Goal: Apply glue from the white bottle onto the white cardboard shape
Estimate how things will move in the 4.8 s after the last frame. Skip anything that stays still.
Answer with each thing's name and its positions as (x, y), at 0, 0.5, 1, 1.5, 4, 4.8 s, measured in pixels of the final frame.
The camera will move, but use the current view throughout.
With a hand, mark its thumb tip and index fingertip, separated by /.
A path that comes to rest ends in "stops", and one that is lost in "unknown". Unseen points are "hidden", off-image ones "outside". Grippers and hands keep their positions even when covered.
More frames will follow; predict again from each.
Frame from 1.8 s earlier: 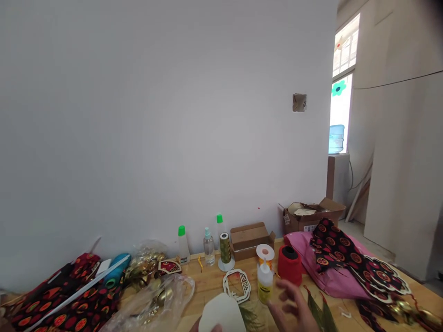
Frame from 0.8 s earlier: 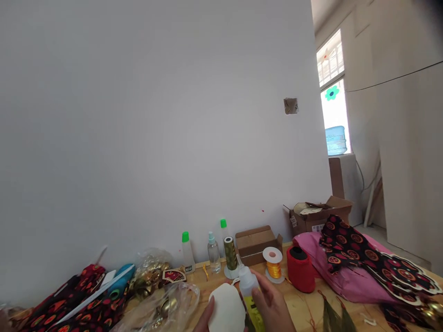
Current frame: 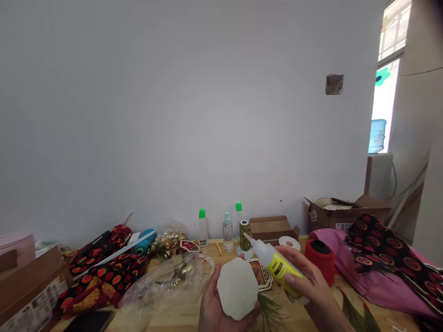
white glue bottle with yellow label: (278, 267) (286, 261) (284, 260) (291, 268) hidden (285, 274)
white scalloped cardboard shape: (237, 289) (242, 291) (247, 296) (249, 297) (249, 287) (249, 293)
left hand: (221, 264)/(241, 257) (228, 266)/(249, 266) (232, 267)/(255, 272) (237, 269)/(256, 272) (242, 265)/(257, 260) (240, 264)/(261, 266)
right hand: (287, 274)/(278, 253) (288, 261)/(291, 247) (288, 261)/(290, 252) (286, 267)/(296, 257) unknown

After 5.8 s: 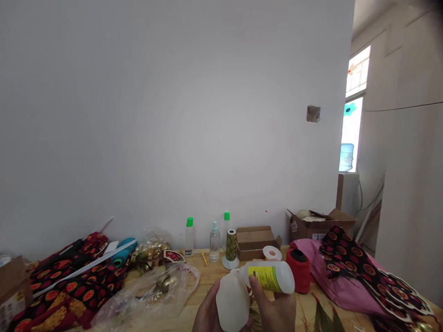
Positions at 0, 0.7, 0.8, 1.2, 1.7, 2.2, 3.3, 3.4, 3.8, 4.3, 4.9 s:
white glue bottle with yellow label: (268, 277) (265, 277) (266, 276) (269, 268) (263, 277) (257, 283) (261, 277) (259, 277) (257, 278) (257, 278) (254, 292)
right hand: (253, 273)/(260, 266) (250, 274)/(257, 268) (250, 274)/(258, 268) (260, 264)/(272, 251) (251, 277)/(262, 256) (242, 285)/(253, 266) (247, 277)/(254, 263) (246, 278)/(254, 260) (245, 278)/(255, 256) (245, 279)/(256, 255) (238, 293)/(250, 266)

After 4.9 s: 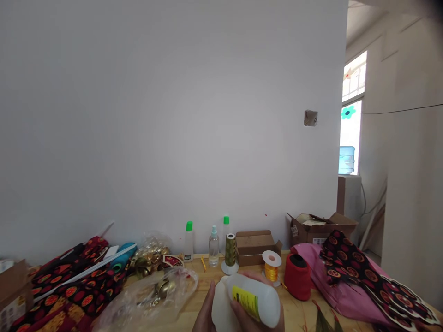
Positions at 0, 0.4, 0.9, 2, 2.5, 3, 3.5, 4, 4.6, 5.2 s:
white glue bottle with yellow label: (251, 298) (246, 301) (259, 275) (264, 279) (268, 281) (268, 281) (261, 285) (257, 283) (257, 287) (264, 286)
left hand: (222, 281)/(238, 287) (221, 280)/(237, 282) (217, 282)/(233, 288) (221, 286)/(236, 288) (217, 282)/(234, 284) (217, 283)/(234, 287) (218, 285)/(230, 287) (219, 285)/(228, 289) (216, 282)/(229, 282) (222, 285)/(236, 286)
right hand: (235, 298)/(247, 271) (231, 303)/(242, 275) (244, 278)/(246, 280) (248, 280)/(252, 276) (251, 278)/(255, 272) (250, 279)/(260, 266) (244, 286)/(255, 269) (242, 286)/(254, 260) (241, 288)/(249, 263) (247, 284)/(257, 269)

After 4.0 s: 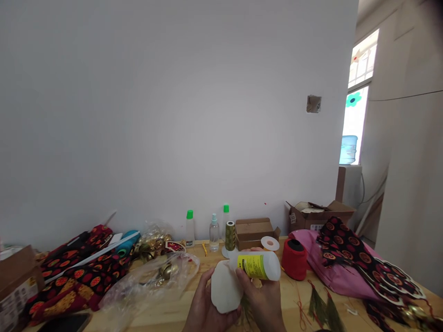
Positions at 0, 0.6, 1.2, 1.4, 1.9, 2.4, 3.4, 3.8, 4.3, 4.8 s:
right hand: (240, 267)/(252, 244) (239, 269)/(247, 248) (245, 266)/(255, 253) (244, 267)/(254, 253) (246, 266)/(260, 245) (246, 266)/(259, 244) (247, 265)/(261, 243) (247, 264)/(260, 245) (246, 267)/(255, 250) (245, 268)/(254, 249)

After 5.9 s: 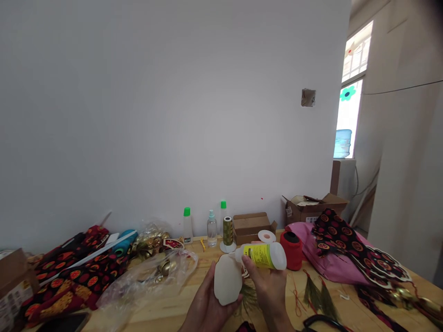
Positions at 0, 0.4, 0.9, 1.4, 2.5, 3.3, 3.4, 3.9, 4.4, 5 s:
white glue bottle with yellow label: (261, 255) (260, 256) (262, 255) (262, 255) (256, 257) (259, 256) (259, 254) (267, 248) (256, 256) (255, 257)
left hand: (219, 264)/(228, 261) (217, 263)/(228, 261) (216, 263)/(226, 260) (213, 263)/(227, 260) (210, 261)/(222, 256) (213, 263)/(225, 257) (214, 264)/(225, 259) (211, 261)/(224, 258) (213, 264)/(224, 258) (215, 263)/(224, 260)
right hand: (246, 256)/(254, 240) (246, 257)/(260, 238) (247, 255)/(263, 236) (247, 256)/(255, 242) (243, 259)/(252, 238) (247, 254)/(254, 238) (246, 253)/(254, 239) (256, 244)/(258, 241) (240, 258)/(247, 240) (240, 260)/(248, 246)

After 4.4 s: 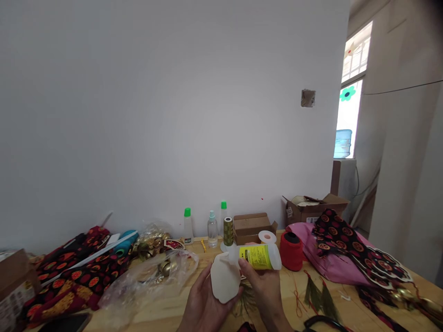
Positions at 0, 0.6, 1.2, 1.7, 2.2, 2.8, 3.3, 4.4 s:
white glue bottle with yellow label: (256, 256) (255, 258) (257, 259) (254, 260) (255, 260) (253, 262) (250, 264) (245, 270)
right hand: (241, 259)/(248, 241) (240, 261)/(249, 246) (242, 261)/(251, 244) (241, 262)/(248, 246) (240, 263)/(247, 245) (239, 266)/(244, 254) (236, 270)/(244, 254) (230, 283)/(237, 260)

